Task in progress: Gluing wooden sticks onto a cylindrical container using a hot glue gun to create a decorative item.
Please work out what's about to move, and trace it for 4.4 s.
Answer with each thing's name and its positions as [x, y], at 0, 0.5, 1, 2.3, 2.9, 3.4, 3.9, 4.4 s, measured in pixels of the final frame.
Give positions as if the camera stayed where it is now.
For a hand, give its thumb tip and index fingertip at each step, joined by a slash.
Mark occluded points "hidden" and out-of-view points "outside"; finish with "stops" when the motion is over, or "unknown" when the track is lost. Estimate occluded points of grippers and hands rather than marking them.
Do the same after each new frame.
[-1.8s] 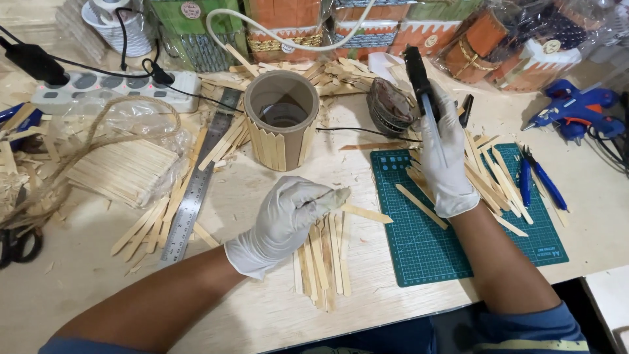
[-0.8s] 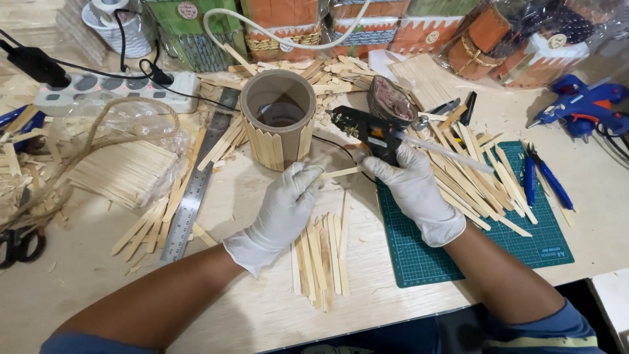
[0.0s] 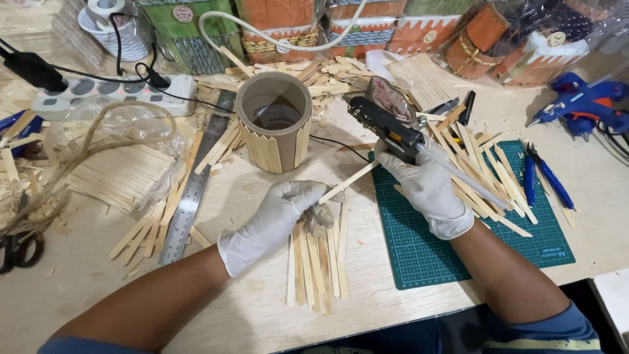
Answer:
black hot glue gun: [387, 128] [425, 119] [381, 157] [380, 157] [380, 157] [370, 162] [365, 156] [410, 92]
pointed wooden stick: [348, 182] [343, 161] [327, 149] [334, 150] [330, 151] [326, 154] [321, 159] [342, 160]
left hand: [327, 188]/[334, 198] [335, 191]/[332, 178] [319, 182]/[314, 171] [325, 188]/[323, 177] [323, 187]/[317, 177] [321, 189]/[313, 178] [319, 188]/[313, 177] [333, 196]/[331, 187]
right hand: [374, 149]/[379, 134] [398, 141]/[396, 150] [370, 172]/[375, 158] [371, 168]/[378, 153] [374, 168]/[387, 149] [362, 173]/[378, 156] [356, 172]/[372, 148] [412, 119]/[424, 90]

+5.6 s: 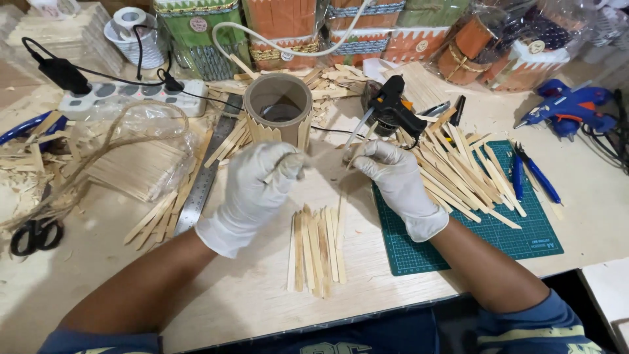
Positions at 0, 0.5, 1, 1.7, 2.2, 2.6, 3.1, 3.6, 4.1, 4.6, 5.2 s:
stick-covered cardboard cylinder: [278, 114] [300, 118] [312, 131] [315, 133] [317, 134] [316, 135] [315, 136] [316, 138] [314, 138] stops
pointed wooden stick: [362, 145] [348, 137] [323, 146] [322, 151] [320, 151] [319, 153] [318, 155] [319, 156] [315, 155] [311, 156] [311, 161]
left hand: [305, 153]/[308, 172] [298, 140]/[287, 120] [317, 153]/[305, 126] [310, 142]/[307, 123] [306, 147]/[301, 142] [302, 150]/[298, 143] [306, 150]/[304, 138] [305, 148]/[302, 134] [299, 152]/[296, 137] [306, 149]/[299, 128] [304, 152]/[299, 138]
right hand: [349, 158]/[348, 158] [355, 152]/[353, 145] [353, 159]/[359, 151] [348, 160]/[356, 157] [348, 164]/[357, 158] [345, 164]/[360, 161] [349, 161]/[359, 159] [345, 163]/[358, 159] [349, 157]/[359, 154] [340, 163]/[354, 137] [345, 164]/[357, 145]

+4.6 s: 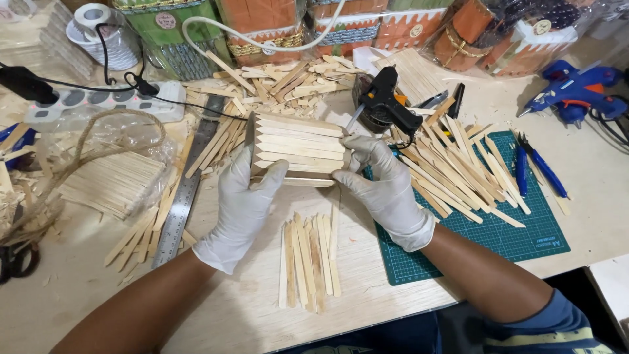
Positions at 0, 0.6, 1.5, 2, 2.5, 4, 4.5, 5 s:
stick-covered cardboard cylinder: [298, 148] [298, 151] [287, 138] [264, 132] [274, 125] [269, 129] stops
pointed wooden stick: [297, 167] [297, 172] [291, 152] hidden hidden hidden hidden hidden
pointed wooden stick: hidden hidden hidden hidden hidden [302, 254] [339, 193] [343, 177]
left hand: [291, 161]/[282, 137] [289, 164]/[283, 149] [289, 155]/[276, 136] [247, 167]/[260, 158] [270, 169]/[291, 118] [295, 194]/[304, 186] [315, 199]/[335, 214] [326, 209]/[332, 219]
right hand: [330, 172]/[344, 143] [335, 172]/[348, 150] [369, 142]/[368, 123] [349, 160]/[345, 154] [314, 281]/[306, 229] [323, 233]/[330, 234] [362, 162]/[360, 164] [391, 123]/[399, 94]

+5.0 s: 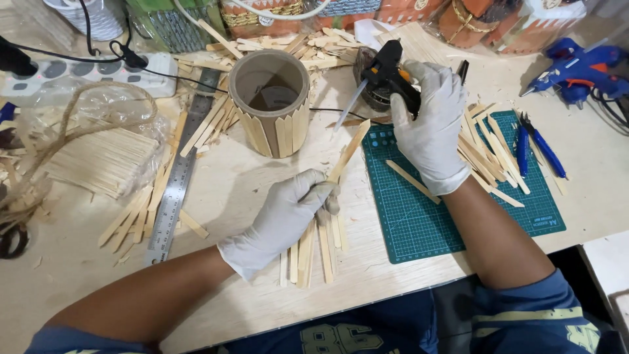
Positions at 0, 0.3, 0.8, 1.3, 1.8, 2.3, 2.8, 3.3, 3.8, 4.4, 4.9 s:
black hot glue gun: [389, 72] [385, 71] [415, 53] [377, 134] [375, 132] [377, 130] [378, 129] [373, 144] [371, 147] [377, 126] [396, 90]
pointed wooden stick: [348, 153] [356, 158] [331, 137] [324, 134] [327, 136] [327, 136] [328, 136] [323, 134] [323, 134] [321, 140] [324, 135]
left hand: [331, 187]/[336, 197] [331, 189]/[336, 200] [319, 173]/[326, 175] [319, 170]/[320, 161] [321, 175]/[322, 165] [319, 176]/[322, 171] [318, 176]/[323, 173] [316, 173]/[320, 164] [320, 174]/[320, 165] [311, 180]/[307, 179] [318, 177]/[312, 180]
right hand: [398, 97]/[409, 66] [378, 98]/[410, 72] [411, 89]/[405, 78] [377, 144]/[389, 141] [377, 139]/[388, 138] [374, 137]/[377, 131] [376, 138]/[385, 128] [363, 163]/[370, 139] [368, 144]/[370, 133] [368, 136]/[372, 125] [385, 113]/[395, 130]

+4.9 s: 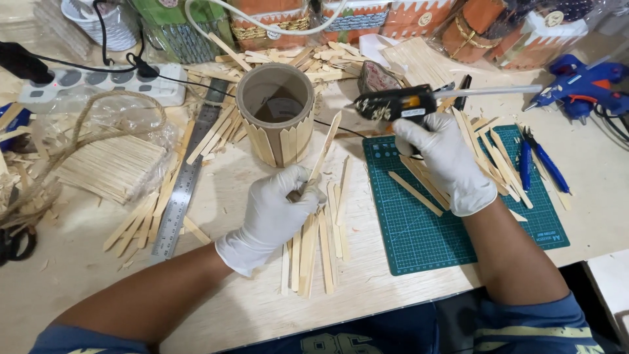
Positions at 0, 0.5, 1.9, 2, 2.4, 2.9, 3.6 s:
black hot glue gun: [396, 104] [415, 76] [395, 88] stops
stick-covered cardboard cylinder: [276, 113] [276, 113] [276, 113] [276, 113] [283, 117] [298, 133] [300, 135]
pointed wooden stick: [325, 147] [342, 158] [380, 132] [396, 120] [363, 132] [348, 136] [316, 149]
left hand: [319, 188]/[313, 191] [325, 191]/[325, 196] [329, 194]/[338, 198] [318, 175]/[323, 175] [258, 141]/[274, 111] [297, 146]/[293, 114] [294, 145]/[299, 114]
right hand: [386, 127]/[395, 143] [414, 106]/[416, 85] [358, 153]/[357, 155] [378, 136]/[374, 136] [359, 151]/[360, 153] [357, 154]/[354, 148] [339, 177]/[342, 168]

